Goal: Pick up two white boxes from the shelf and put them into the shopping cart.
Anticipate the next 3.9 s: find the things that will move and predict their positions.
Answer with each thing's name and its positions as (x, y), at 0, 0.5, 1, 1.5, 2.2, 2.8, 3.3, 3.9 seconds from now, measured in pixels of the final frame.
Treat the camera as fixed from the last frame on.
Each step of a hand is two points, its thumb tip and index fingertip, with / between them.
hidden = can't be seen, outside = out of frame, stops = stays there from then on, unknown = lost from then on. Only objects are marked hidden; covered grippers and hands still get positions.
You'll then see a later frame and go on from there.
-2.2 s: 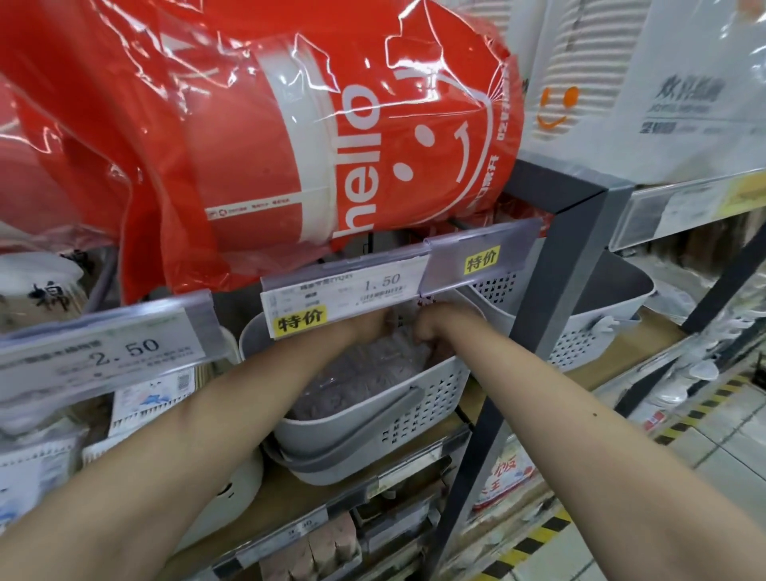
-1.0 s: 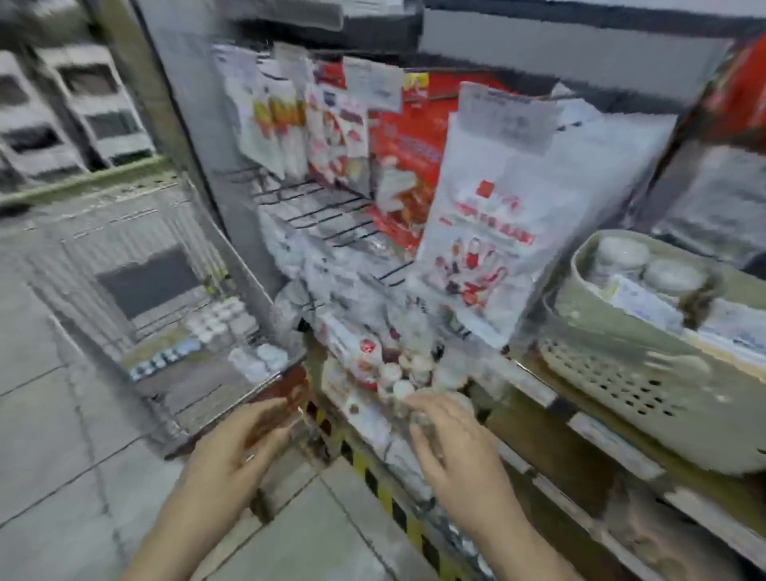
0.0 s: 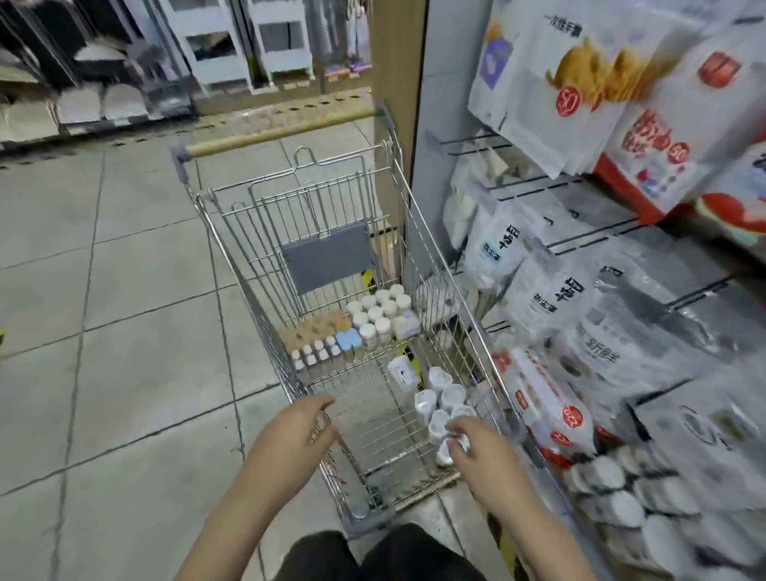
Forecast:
white box with blue and yellow label: (407, 323) (407, 323) (407, 323) (408, 324) (420, 342) (425, 357) (435, 368) outside
white box with blue and yellow label: hidden hidden hidden hidden (412, 322) (418, 338) (406, 328) (515, 485)
left hand: (338, 416)/(337, 387) (295, 300)/(303, 292) (351, 304)/(360, 305) (375, 308)/(378, 310) (405, 322)/(408, 313) (410, 350)/(413, 327) (414, 325)/(412, 326) (508, 482)/(527, 479)
right hand: (447, 437)/(439, 425) (413, 368)/(409, 367) (397, 328)/(395, 335) (401, 326)/(404, 330) (413, 349)/(417, 348) (420, 361)/(424, 364) (425, 370)/(429, 377) outside

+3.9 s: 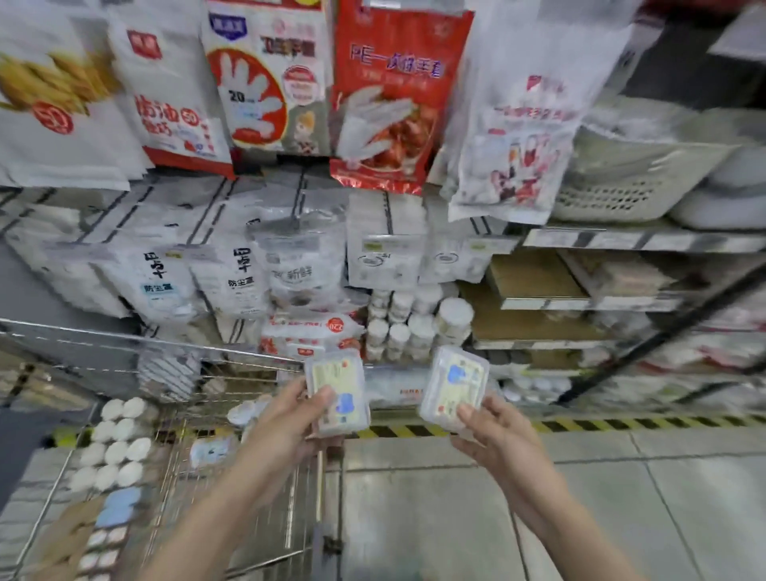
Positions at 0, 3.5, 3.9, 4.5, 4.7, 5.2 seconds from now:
left hand: (333, 397)/(340, 382) outside outside (753, 164)/(746, 164) outside (731, 172)/(719, 157)
right hand: (456, 410)/(452, 394) outside unknown

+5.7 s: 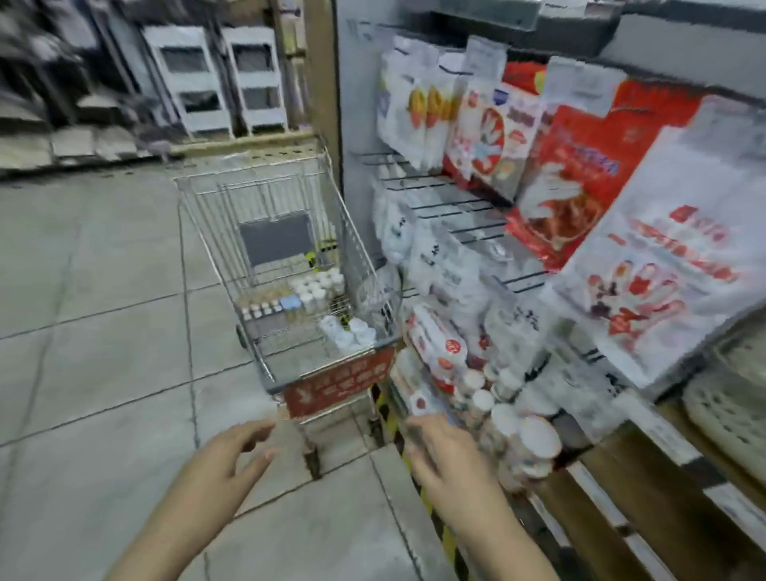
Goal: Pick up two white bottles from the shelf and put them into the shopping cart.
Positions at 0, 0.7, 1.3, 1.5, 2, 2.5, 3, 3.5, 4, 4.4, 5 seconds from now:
white bottle with face print: (332, 327) (332, 327) (332, 327) (332, 327) (332, 327) (328, 329) (301, 267) (304, 264) (362, 428) (514, 483) outside
white bottle with face print: hidden (354, 329) (354, 329) (354, 329) (354, 329) (350, 322) (339, 283) (328, 320) outside outside outside
left hand: (273, 458)/(281, 437) (262, 328)/(268, 317) (264, 286)/(268, 287) (280, 291)/(283, 296) (326, 317)/(317, 322) (332, 320)/(320, 326) (309, 269)/(308, 264) (314, 253)/(311, 264) (352, 423)/(407, 420) (520, 513)/(557, 473) outside
right hand: (406, 435)/(397, 413) (340, 344)/(335, 339) (335, 309)/(339, 309) (337, 309)/(344, 309) (346, 319)/(355, 312) (341, 332)/(352, 320) (335, 280)/(347, 269) (337, 303)/(358, 302) (362, 558)/outside outside unknown

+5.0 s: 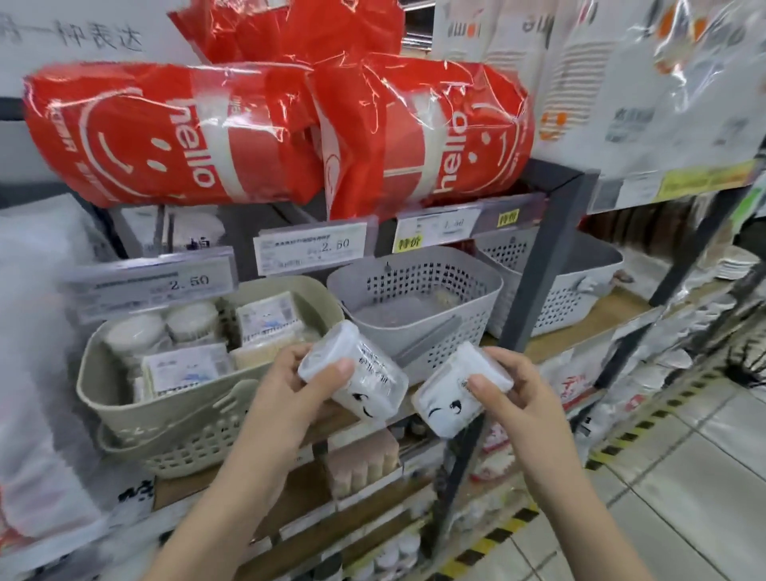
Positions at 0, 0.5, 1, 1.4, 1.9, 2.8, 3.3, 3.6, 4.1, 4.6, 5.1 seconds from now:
white bottle with face print: (357, 370) (368, 275) (386, 305) (387, 308) (387, 310) hidden hidden hidden hidden hidden hidden
white bottle with face print: (460, 389) (448, 273) (421, 296) (422, 301) (422, 302) hidden hidden hidden hidden hidden hidden
left hand: (356, 367)/(338, 350) (392, 268)/(359, 258) (405, 314)/(384, 289) (414, 307)/(392, 296) (405, 303)/(390, 293) outside unknown
right hand: (468, 378)/(476, 352) (456, 266)/(469, 250) (415, 304)/(411, 276) (415, 301)/(410, 288) (420, 289)/(409, 279) outside unknown

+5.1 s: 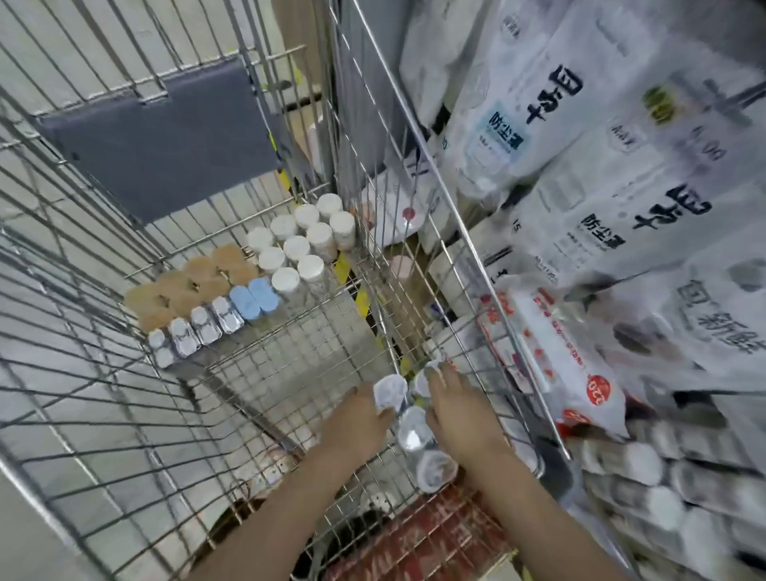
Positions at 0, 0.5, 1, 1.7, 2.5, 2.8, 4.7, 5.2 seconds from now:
white bottle with face print: (390, 393) (389, 389) (346, 392) (321, 390) hidden hidden hidden hidden
white bottle with face print: (426, 381) (421, 384) (388, 380) (440, 416) hidden hidden hidden hidden
left hand: (392, 405)/(377, 384) (401, 400)/(379, 378) (344, 400)/(341, 365) (319, 413)/(315, 368) unknown
right hand: (429, 401)/(426, 362) (427, 392)/(424, 357) (387, 391)/(391, 355) (425, 439)/(458, 375) unknown

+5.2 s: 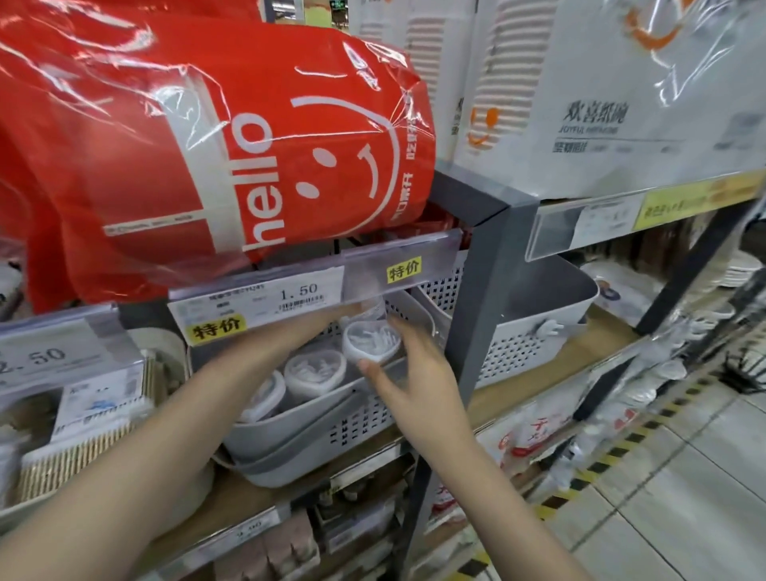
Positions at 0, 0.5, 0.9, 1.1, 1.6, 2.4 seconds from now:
white bottle with face print: (355, 323) (383, 318) (403, 335) (400, 335) (403, 338) (404, 352)
white bottle with face print: (371, 343) (355, 360) stops
right hand: (361, 356)/(382, 313) (364, 365)/(370, 344) (381, 380)/(381, 353) (382, 369)/(384, 332) (380, 367)/(385, 336) (372, 400)/(376, 359)

